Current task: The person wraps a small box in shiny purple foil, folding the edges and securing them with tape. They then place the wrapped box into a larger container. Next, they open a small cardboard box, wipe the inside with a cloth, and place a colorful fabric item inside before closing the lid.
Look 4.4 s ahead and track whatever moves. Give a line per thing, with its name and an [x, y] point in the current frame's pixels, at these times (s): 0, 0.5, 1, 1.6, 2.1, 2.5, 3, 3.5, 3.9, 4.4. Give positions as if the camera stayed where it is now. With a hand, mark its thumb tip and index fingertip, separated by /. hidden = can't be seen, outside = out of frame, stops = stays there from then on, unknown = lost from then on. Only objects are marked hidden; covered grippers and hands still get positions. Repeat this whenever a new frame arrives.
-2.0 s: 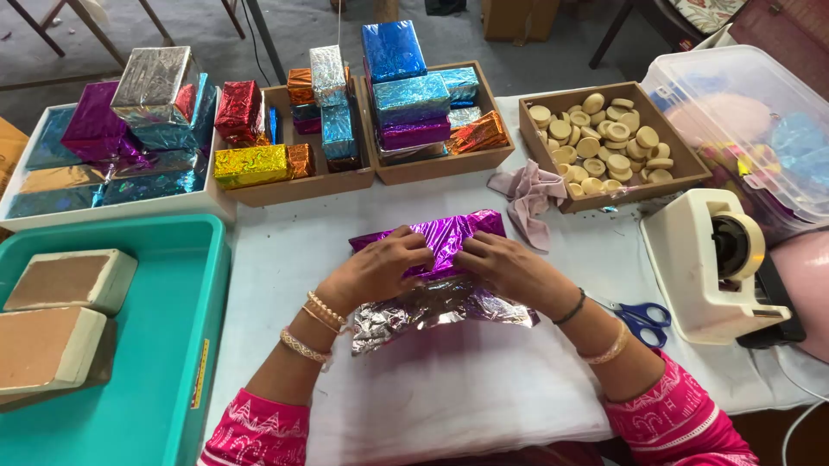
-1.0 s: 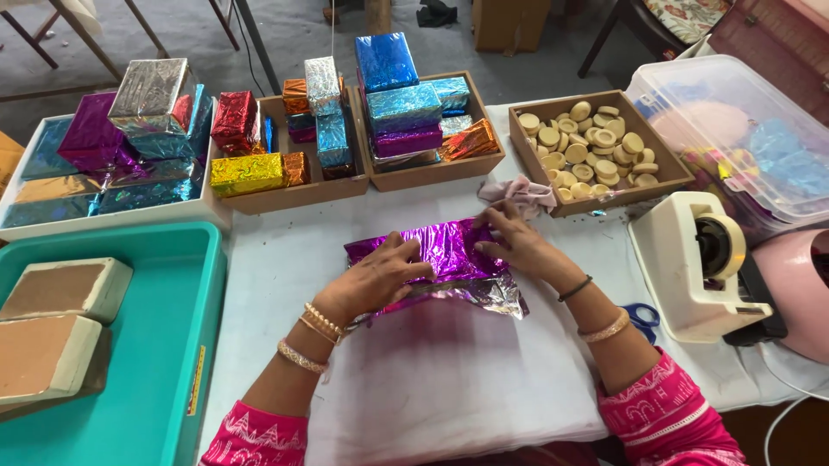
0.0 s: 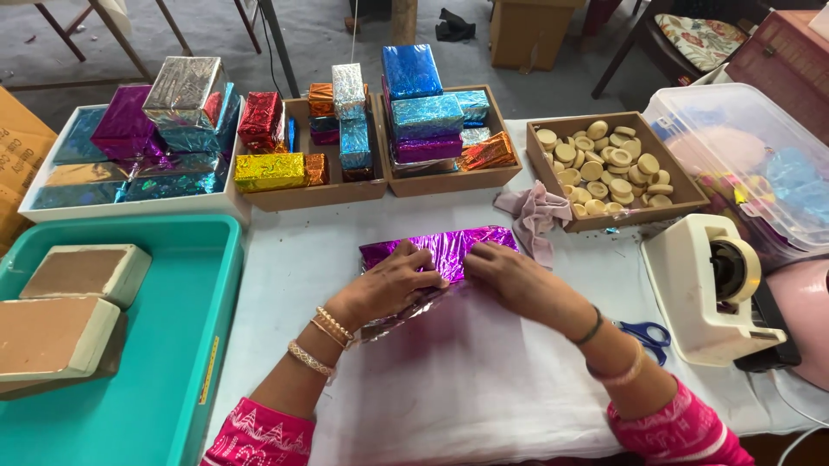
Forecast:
left hand: [423, 293]/[442, 284] [405, 292]/[433, 269] [417, 302]/[424, 259] [374, 238]/[377, 234] [437, 291]/[448, 266] [443, 296]/[447, 264] stops
right hand: [472, 283]/[457, 267] [459, 252]/[463, 242] [454, 249]/[461, 241] [453, 252]/[459, 241] [454, 255]/[466, 244] [479, 245]/[483, 234] [509, 267]/[488, 229] [522, 258]/[505, 244] [475, 269]/[470, 257] [467, 266]/[470, 255]

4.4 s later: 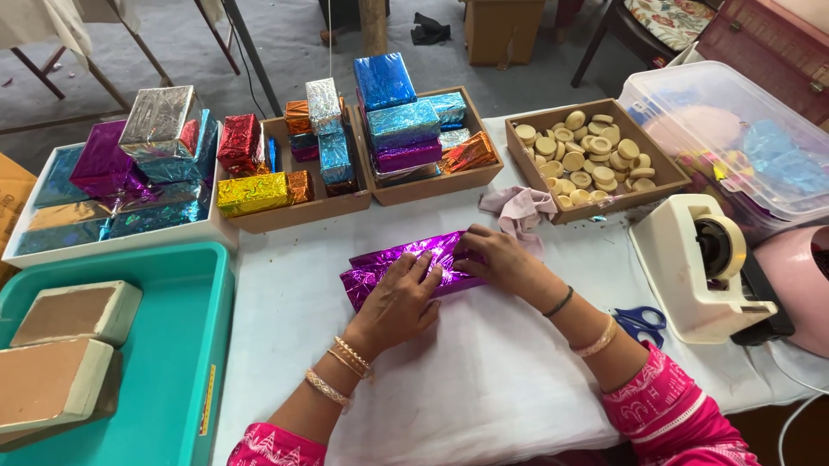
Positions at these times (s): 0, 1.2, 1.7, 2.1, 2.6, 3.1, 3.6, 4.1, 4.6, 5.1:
piece of clear tape: hidden hidden hidden [730, 291] [745, 290] [730, 329] [730, 334] [708, 344] [455, 249] [436, 241]
right hand: [458, 266]/[460, 254] [744, 292]/[751, 291] [733, 285]/[742, 290] [738, 290]/[748, 293] [754, 292]/[758, 300] [744, 323]/[752, 327] [761, 334]/[760, 341] [749, 350]/[740, 356] [465, 263]/[466, 253] [443, 242]/[446, 235]

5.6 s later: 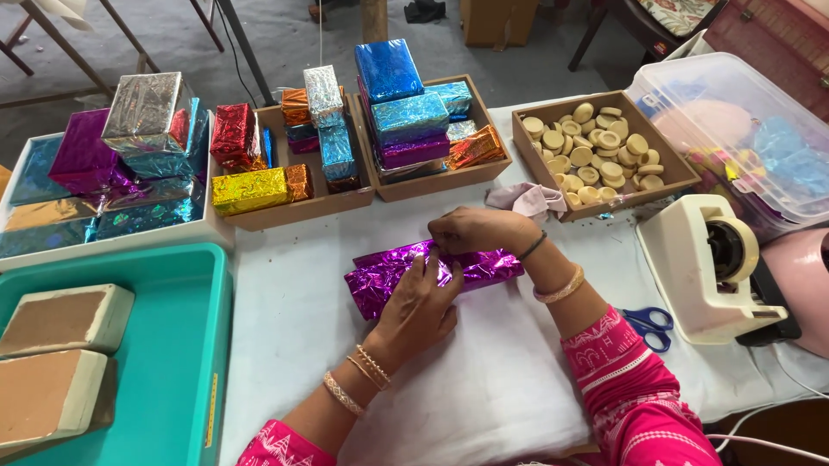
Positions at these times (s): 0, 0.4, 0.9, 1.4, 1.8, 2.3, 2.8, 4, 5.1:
box wrapped in shiny purple foil: [433, 273] [430, 273] [431, 274] [432, 277] [432, 277] [431, 273] [430, 263] [422, 210] [436, 215]
left hand: [449, 309]/[455, 263] [449, 306]/[455, 262] [444, 315]/[454, 265] [442, 310]/[454, 267] [441, 312]/[452, 267] [445, 295]/[440, 247] [440, 299]/[423, 230] [432, 239]/[363, 179] [447, 210]/[407, 156]
right hand: [442, 249]/[446, 240] [443, 249]/[446, 232] [446, 244]/[453, 230] [449, 239]/[453, 236] [448, 247]/[453, 237] [447, 246]/[451, 239] [448, 227]/[447, 218] [449, 228]/[433, 178] [452, 171]/[447, 155]

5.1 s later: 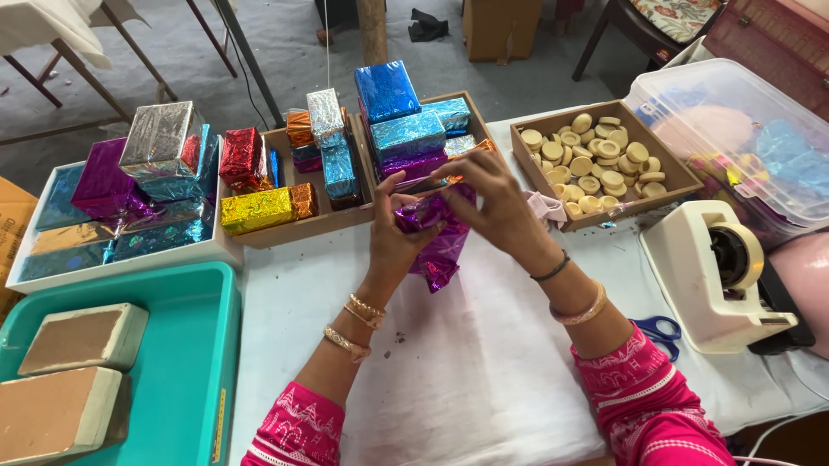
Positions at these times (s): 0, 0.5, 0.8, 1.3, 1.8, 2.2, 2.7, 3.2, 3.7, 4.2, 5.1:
left hand: [445, 224]/[404, 173] [460, 238]/[423, 176] [459, 242]/[425, 177] [442, 218]/[424, 194] [431, 213]/[425, 200] [427, 210]/[422, 199] [424, 205]/[421, 198] [412, 212]/[382, 218] [414, 215]/[406, 212] [429, 232]/[428, 217] [430, 241]/[436, 221]
right hand: [446, 187]/[440, 172] [435, 201]/[435, 190] [434, 209]/[428, 195] [450, 224]/[463, 182] [446, 226]/[444, 181] [444, 216]/[440, 183] [435, 208]/[439, 193] [429, 229]/[428, 208] [428, 221]/[420, 211] [437, 211]/[429, 191] [427, 197]/[427, 177]

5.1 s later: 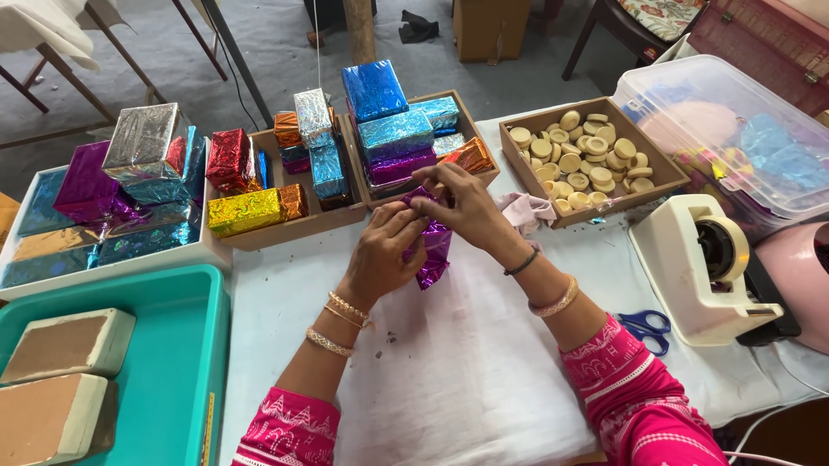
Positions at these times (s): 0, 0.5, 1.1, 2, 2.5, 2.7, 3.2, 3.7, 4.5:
left hand: [421, 239]/[427, 218] [421, 238]/[425, 220] [421, 238]/[425, 215] [420, 235]/[422, 211] [420, 235]/[417, 215] [419, 240]/[415, 216] [402, 230]/[408, 203] stops
right hand: [417, 194]/[417, 174] [417, 193]/[417, 188] [427, 200]/[428, 187] [420, 197]/[416, 192] [428, 224]/[413, 202] [422, 228]/[411, 203] [421, 217]/[404, 201] [425, 214]/[420, 206] [419, 225]/[417, 212]

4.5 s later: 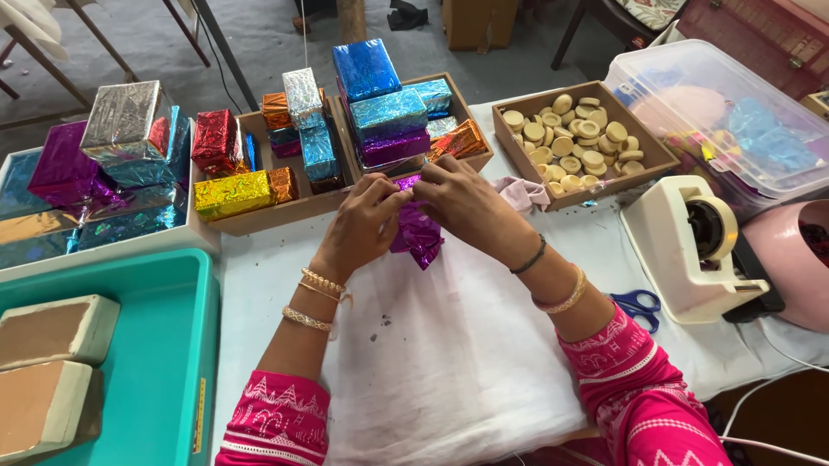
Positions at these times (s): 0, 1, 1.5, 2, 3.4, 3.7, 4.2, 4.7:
piece of clear tape: hidden hidden [715, 267] [723, 267] [712, 315] [704, 319] [541, 250] [412, 187]
right hand: [418, 209]/[416, 196] [745, 272]/[754, 278] [724, 267]/[739, 278] [735, 272]/[745, 279] [737, 305]/[743, 308] [732, 310]/[734, 318] [543, 239]/[553, 235] [413, 183]/[424, 179]

